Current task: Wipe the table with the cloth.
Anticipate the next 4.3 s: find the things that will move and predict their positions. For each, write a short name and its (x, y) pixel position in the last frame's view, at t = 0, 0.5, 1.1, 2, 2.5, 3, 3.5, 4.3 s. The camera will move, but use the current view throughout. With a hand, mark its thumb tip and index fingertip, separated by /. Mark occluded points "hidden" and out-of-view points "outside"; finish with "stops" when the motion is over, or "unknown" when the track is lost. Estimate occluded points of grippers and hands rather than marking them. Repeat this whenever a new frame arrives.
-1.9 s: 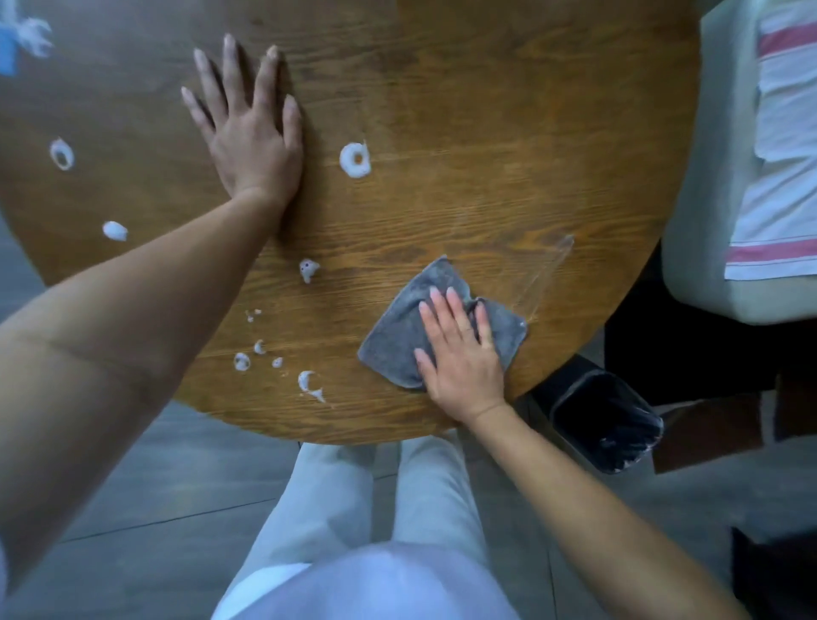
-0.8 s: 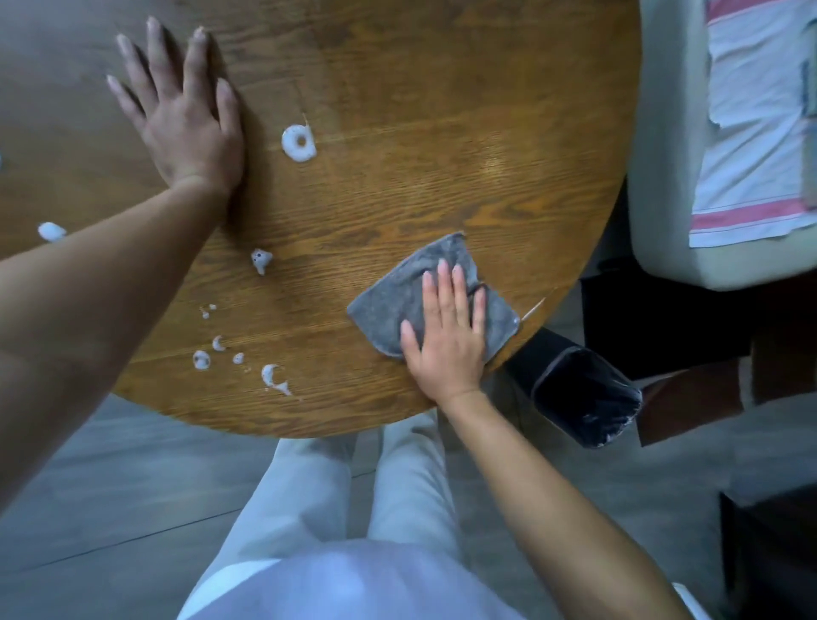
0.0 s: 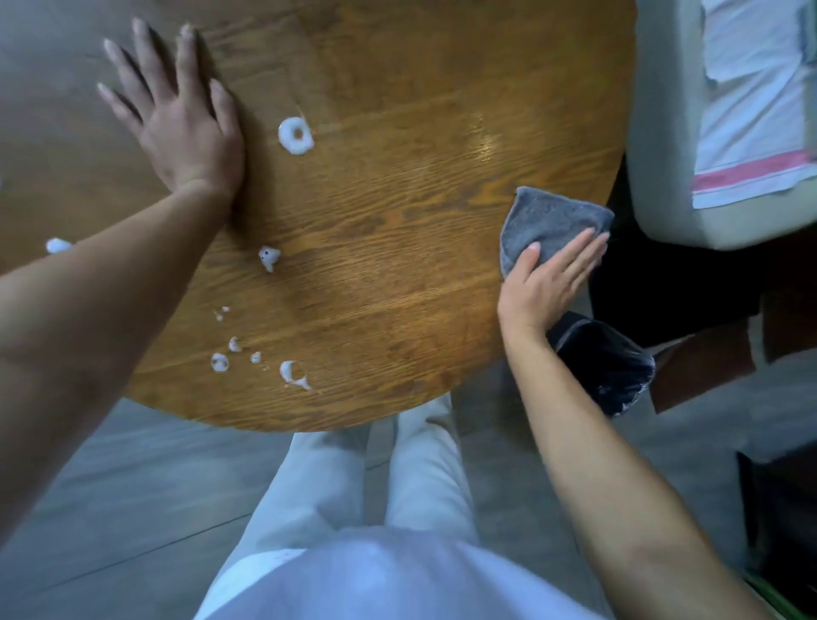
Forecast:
gray cleaning cloth: (553, 236) (455, 349) (427, 329) (350, 351) (389, 363) (321, 347) (478, 350) (324, 46)
left hand: (214, 87)/(180, 33) (232, 105)/(179, 48) (234, 112)/(186, 58) (202, 92)/(157, 28) (200, 93)/(158, 30) (204, 98)/(160, 32) (201, 101)/(160, 36) (163, 96)/(147, 41)
right hand: (536, 247)/(587, 241) (432, 361)/(486, 355) (401, 330)/(446, 306) (330, 358)/(347, 308) (372, 361)/(414, 332) (335, 336)/(334, 325) (455, 377)/(468, 357) (334, 105)/(327, 77)

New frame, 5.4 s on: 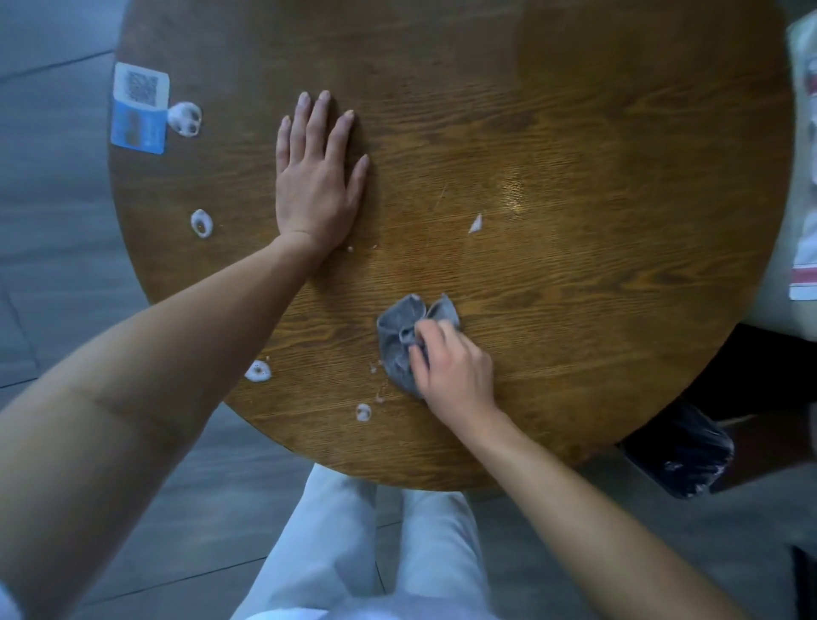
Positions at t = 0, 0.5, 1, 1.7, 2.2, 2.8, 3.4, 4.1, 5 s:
gray cleaning cloth: (415, 339) (498, 188) (470, 295) (519, 295) (495, 272) (467, 338) (539, 373) (609, 349) (600, 157)
left hand: (362, 153)/(343, 110) (365, 153)/(344, 111) (364, 153)/(345, 110) (365, 154)/(344, 112) (366, 154)/(346, 110) (363, 158)/(345, 114) (511, 355)/(493, 334) (495, 328)/(483, 329) (495, 162)/(499, 141)
right hand: (416, 343)/(421, 336) (496, 172)/(512, 165) (470, 292)/(476, 282) (520, 291)/(529, 283) (505, 268)/(518, 253) (480, 328)/(477, 312) (543, 344)/(537, 311) (714, 346)/(717, 369) (656, 140)/(651, 116)

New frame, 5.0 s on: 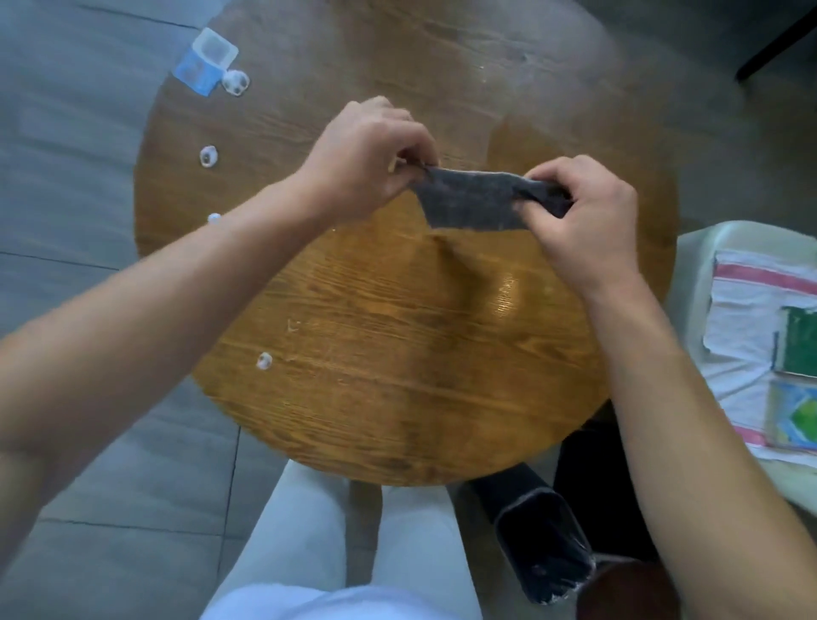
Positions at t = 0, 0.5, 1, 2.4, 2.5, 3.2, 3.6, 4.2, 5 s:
gray cleaning cloth: (485, 199) (436, 252) (376, 326) (427, 293) (470, 238) (354, 368) (415, 236) (332, 299) (239, 265)
left hand: (417, 174)/(426, 164) (342, 190)/(345, 167) (355, 170)/(343, 135) (340, 191)/(329, 152) (340, 193)/(328, 154) (334, 197)/(325, 156) (329, 305)/(320, 273) (323, 435)/(289, 419) (303, 409)/(249, 405)
right hand: (517, 198)/(521, 185) (467, 235)/(464, 227) (347, 340)/(359, 292) (407, 290)/(434, 251) (451, 226)/(486, 196) (343, 369)/(352, 323) (396, 232)/(414, 190) (317, 315)/(302, 271) (225, 280)/(222, 233)

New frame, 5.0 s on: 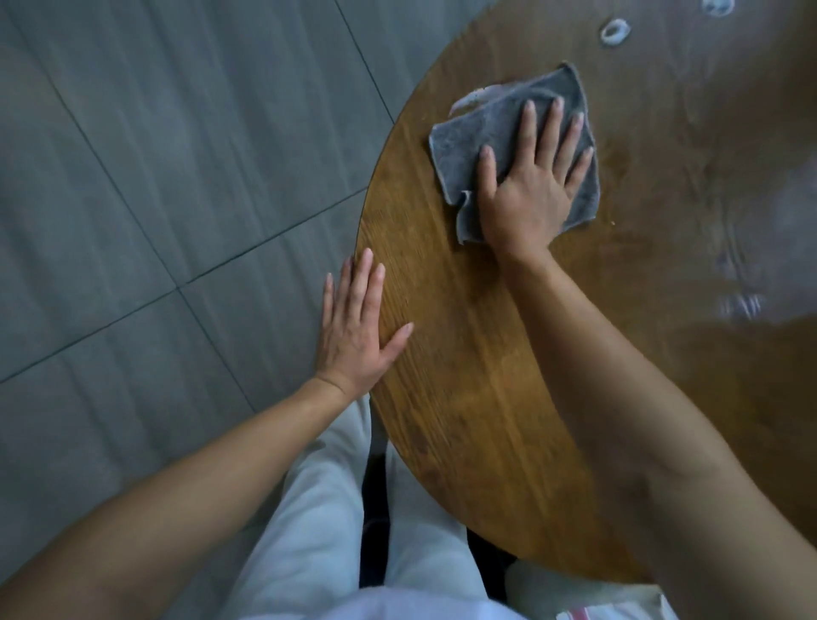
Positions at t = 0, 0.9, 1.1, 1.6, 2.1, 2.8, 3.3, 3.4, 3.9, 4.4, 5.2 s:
gray cleaning cloth: (514, 153) (515, 238) (539, 207) (522, 195) (566, 140) (533, 107) (709, 8) (729, 16) (745, 84) (720, 126) (687, 58)
left hand: (406, 319)/(372, 264) (406, 265)/(385, 210) (414, 246)/(390, 192) (419, 230)/(392, 177) (431, 188)/(418, 130) (429, 175)/(413, 122) (506, 122)/(499, 54) (505, 124)/(496, 57) (482, 133)/(471, 70) (479, 131)/(468, 69) (474, 131)/(463, 67)
right hand: (493, 151)/(538, 111) (500, 251)/(555, 219) (495, 173)/(554, 147) (482, 210)/(491, 161) (541, 118)/(571, 75) (485, 102)/(509, 56) outside outside (733, 41)/(796, 25) (704, 94)/(758, 68) (671, 39)/outside

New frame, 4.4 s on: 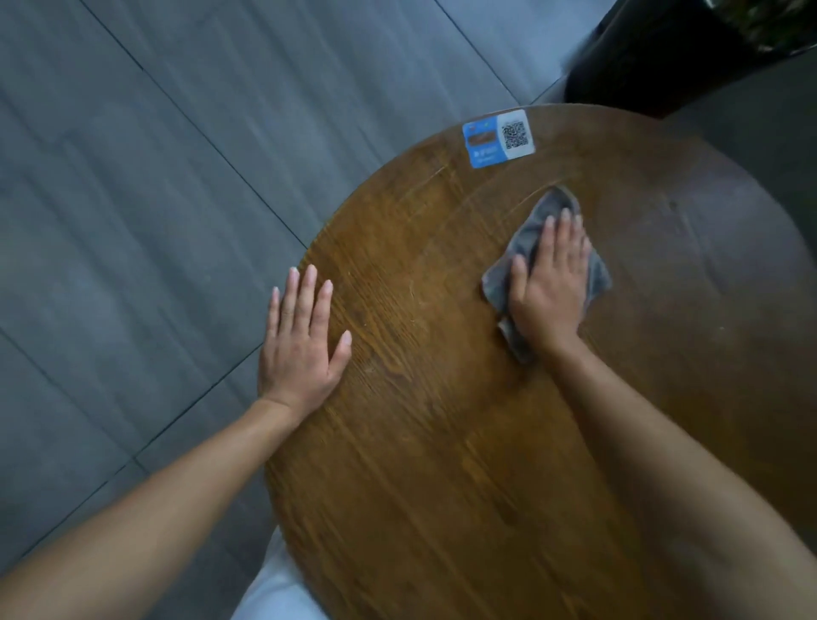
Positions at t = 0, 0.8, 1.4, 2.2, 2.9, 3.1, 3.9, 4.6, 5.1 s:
gray cleaning cloth: (545, 271) (499, 229) (510, 194) (593, 208) (484, 414) (437, 434) outside outside outside
left hand: (345, 327)/(321, 278) (341, 327)/(316, 277) (344, 328)/(320, 278) (345, 330)/(320, 280) (343, 331)/(321, 280) (343, 333)/(320, 283) (596, 608)/(593, 576) outside outside
right hand: (522, 253)/(559, 219) (478, 223)/(503, 178) (471, 173)/(515, 138) (567, 181)/(613, 152) (459, 402)/(488, 367) (423, 430)/(420, 405) outside outside outside

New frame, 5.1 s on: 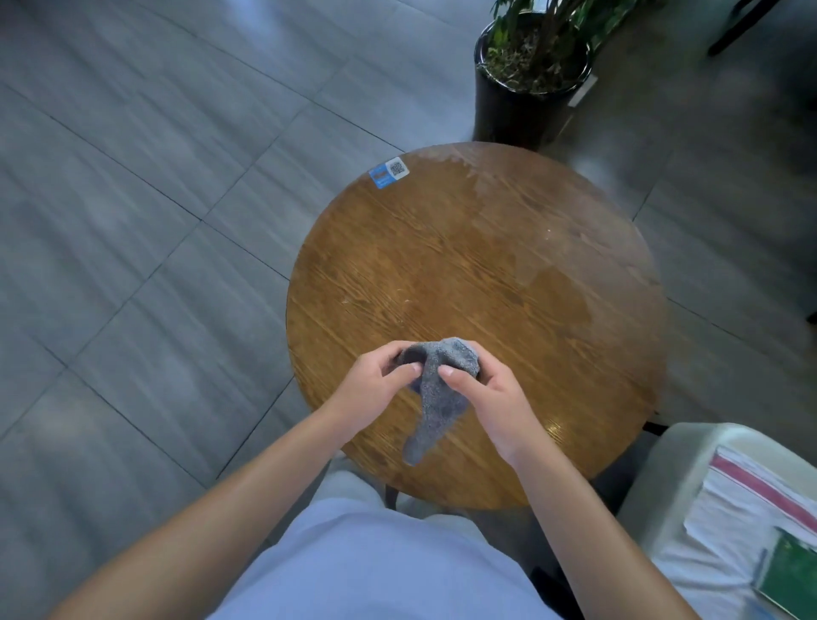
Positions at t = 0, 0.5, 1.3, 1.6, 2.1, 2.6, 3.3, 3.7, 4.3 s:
gray cleaning cloth: (437, 386) (414, 417) (420, 284) (375, 299) (253, 306) (343, 283) (427, 392) (524, 443) (546, 569)
left hand: (415, 365)/(430, 353) (411, 377)/(415, 386) (339, 371)/(329, 343) (327, 391)/(315, 360) (324, 398)/(313, 366) (331, 357)/(326, 351) (417, 350)/(436, 334) (497, 407)/(513, 410) (538, 531)/(539, 524)
right hand: (443, 370)/(433, 357) (407, 386)/(399, 386) (399, 303)/(415, 287) (355, 311)/(366, 303) (257, 310)/(256, 304) (346, 278)/(334, 269) (427, 376)/(409, 353) (553, 453)/(545, 452) (554, 541)/(557, 537)

